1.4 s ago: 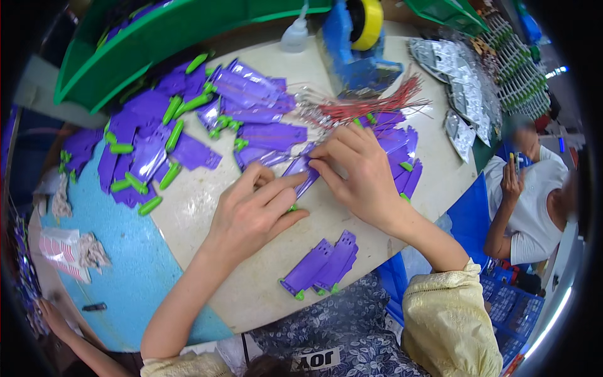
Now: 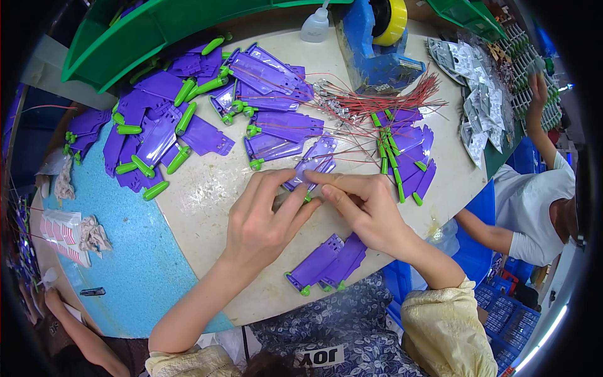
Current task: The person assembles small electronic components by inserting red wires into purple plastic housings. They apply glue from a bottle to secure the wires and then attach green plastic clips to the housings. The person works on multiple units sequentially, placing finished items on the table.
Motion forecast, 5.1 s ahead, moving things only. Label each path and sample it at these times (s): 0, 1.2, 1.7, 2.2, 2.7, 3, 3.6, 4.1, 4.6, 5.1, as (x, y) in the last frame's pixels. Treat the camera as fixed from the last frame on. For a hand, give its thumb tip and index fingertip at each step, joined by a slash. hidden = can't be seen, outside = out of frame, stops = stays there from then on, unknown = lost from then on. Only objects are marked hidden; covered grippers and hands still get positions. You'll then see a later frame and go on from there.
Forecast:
purple housing with green clip: (313, 165) (283, 145) stops
purple housing with green clip: (316, 262) (320, 260) (303, 190) (314, 172) (316, 167) (320, 164) (319, 164) (316, 162) (297, 185) (296, 150)
purple housing with green clip: (343, 260) (343, 260) (343, 260) (343, 260) (343, 260) (343, 260) (343, 260) (343, 260) (343, 260) (349, 248)
thin red wire: hidden hidden hidden hidden (352, 142) (350, 140) (347, 138) (344, 140) (338, 136) (332, 132)
left hand: (307, 203)/(306, 182) (311, 287)/(317, 262) (309, 211)/(297, 168) (309, 209)/(300, 195) (311, 209)/(294, 197) (313, 205)/(304, 192) (313, 207)/(297, 199) (311, 203)/(309, 170) (312, 201)/(295, 158) (332, 263)/(338, 242)
right hand: (326, 187)/(316, 171) (468, 181)/(484, 172) (310, 188)/(308, 183) (331, 176)/(334, 171) (326, 211)/(326, 207) (341, 147)/(345, 139) (400, 83)/(403, 96) (326, 186)/(311, 172) (305, 189)/(308, 187) (364, 143)/(359, 136)

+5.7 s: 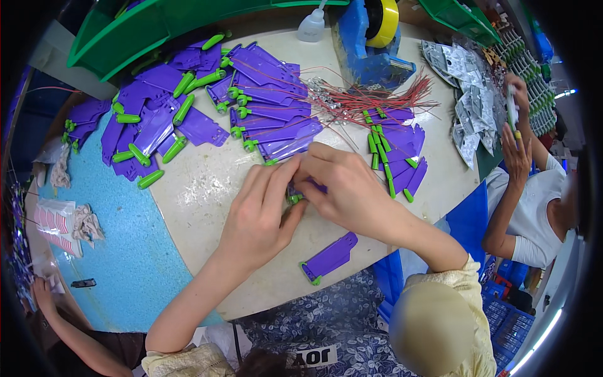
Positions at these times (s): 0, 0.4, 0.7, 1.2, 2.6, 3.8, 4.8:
purple housing with green clip: (303, 189) (301, 181) (309, 175) (312, 166) (306, 166) (292, 151) (292, 151)
purple housing with green clip: (330, 256) (330, 256) (330, 256) (330, 256) (330, 256) (330, 256) (303, 193)
left hand: (294, 203)/(293, 156) (301, 205)/(292, 164) (303, 204)/(296, 170) (303, 209)/(292, 194) (301, 203)/(299, 166) (297, 121)/(309, 85) (296, 218)/(284, 179)
right hand: (305, 184)/(310, 178) (308, 197)/(302, 196) (317, 199)/(307, 195) (329, 158)/(335, 157) (327, 155)/(329, 149) (356, 118)/(360, 110) (304, 218)/(292, 210)

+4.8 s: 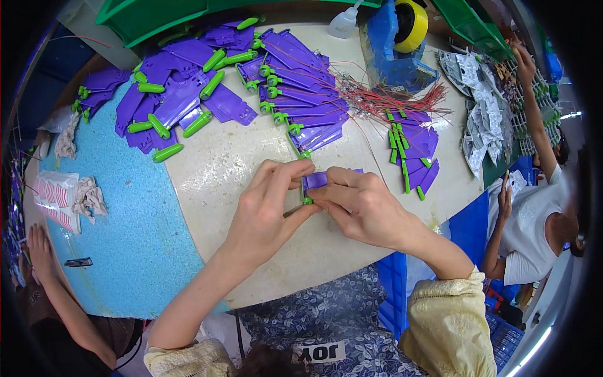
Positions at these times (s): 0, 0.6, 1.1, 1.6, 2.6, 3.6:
purple housing with green clip: (323, 181) (323, 178) (324, 169) (327, 172) (327, 169) (315, 157)
thin red wire: hidden hidden (360, 143) (367, 149) (362, 153) (351, 152)
left hand: (314, 206)/(308, 164) (316, 207)/(310, 179) (318, 212)/(319, 188) (319, 214)/(328, 163) (315, 206)/(323, 183) (314, 181)/(304, 128)
right hand: (323, 205)/(313, 197) (331, 179)/(330, 178) (413, 81)/(417, 79) (409, 86)/(424, 103) (357, 159)/(360, 144) (326, 92)/(327, 83)

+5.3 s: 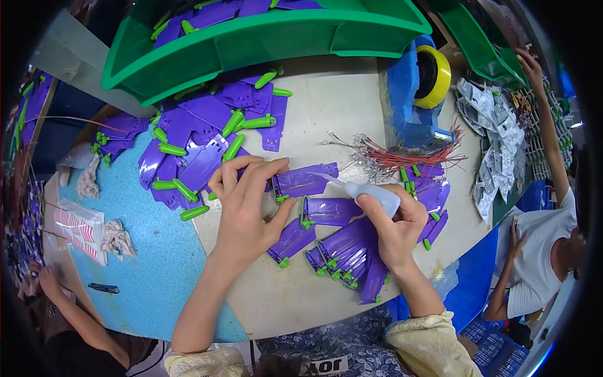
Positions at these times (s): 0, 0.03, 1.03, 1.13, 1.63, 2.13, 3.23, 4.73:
small translucent glue bottle: (375, 197) (374, 196) (386, 217) (374, 215) (403, 217) (377, 215) (388, 236) (399, 253)
purple housing with green clip: (306, 180) (306, 179) (296, 147) stops
purple housing with green clip: (332, 211) (332, 211) (306, 204) (306, 204) (321, 166) stops
purple housing with green clip: (292, 241) (292, 241) (292, 241) (292, 241) (292, 241) (302, 202) (296, 189) (296, 189)
purple housing with green clip: (347, 238) (347, 238) (347, 238) (347, 238) (347, 238) (347, 238) (306, 218) (303, 198)
left hand: (288, 201)/(283, 165) (288, 201)/(284, 166) (284, 224)/(276, 218) (286, 223)/(280, 215) (280, 231)/(271, 210) (291, 216)/(287, 182) (289, 236)/(283, 228) (311, 264)/(304, 249)
right hand: (359, 198)/(367, 193) (357, 198)/(364, 192) (373, 221)/(377, 216) (360, 217)/(367, 211) (401, 215)/(398, 218) (361, 215)/(366, 210) (369, 237)/(378, 230) (383, 253)/(390, 250)

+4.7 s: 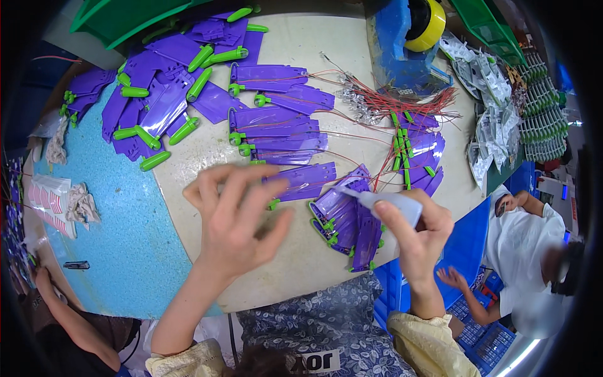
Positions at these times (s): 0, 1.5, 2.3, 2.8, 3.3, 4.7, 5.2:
small translucent glue bottle: (394, 205) (394, 223) (407, 230) (382, 240) (424, 242) (384, 277) (393, 277)
purple housing with green clip: (301, 182) (295, 155) (295, 155) (295, 155) (295, 155) hidden hidden
purple housing with green clip: hidden (311, 200) (292, 175) (292, 175) (292, 175) hidden hidden
purple housing with green clip: hidden hidden (312, 212) (295, 196) stops
purple housing with green clip: hidden (365, 244) (365, 244) (313, 231) (284, 225) stops
purple housing with green clip: hidden hidden hidden (352, 220) (352, 214) (300, 239) (300, 239)
purple housing with green clip: hidden hidden hidden (370, 217) (370, 217) (312, 270) (311, 269)
left hand: (290, 221)/(281, 200) (301, 232)/(288, 218) (316, 262)/(307, 243) (297, 241)/(288, 235) (345, 278)/(345, 251) (301, 276)/(289, 273) (301, 277)/(292, 268)
right hand: (376, 206)/(383, 203) (379, 224)/(386, 218) (392, 231)/(395, 226) (362, 241)/(373, 233) (417, 241)/(416, 236) (366, 282)/(375, 272) (376, 280)/(385, 272)

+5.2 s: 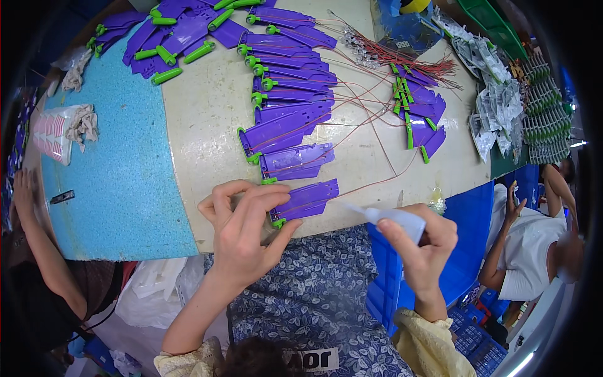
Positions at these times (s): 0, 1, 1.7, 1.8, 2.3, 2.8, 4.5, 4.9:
small translucent glue bottle: (398, 222) (347, 188) (333, 172) (347, 176) (352, 193) (344, 154) (363, 98) (363, 94)
left hand: (293, 221)/(283, 201) (219, 194)/(213, 175) (222, 156)/(229, 129) (226, 150)/(235, 123) (227, 150)/(244, 124) (227, 148)/(242, 134) (227, 129)/(250, 97) (225, 111)/(255, 81)
right hand: (379, 224)/(388, 218) (323, 193)/(336, 182) (303, 178)/(324, 162) (311, 181)/(332, 164) (324, 198)/(341, 183) (314, 161)/(331, 143) (333, 101)/(347, 93) (335, 95)/(348, 89)

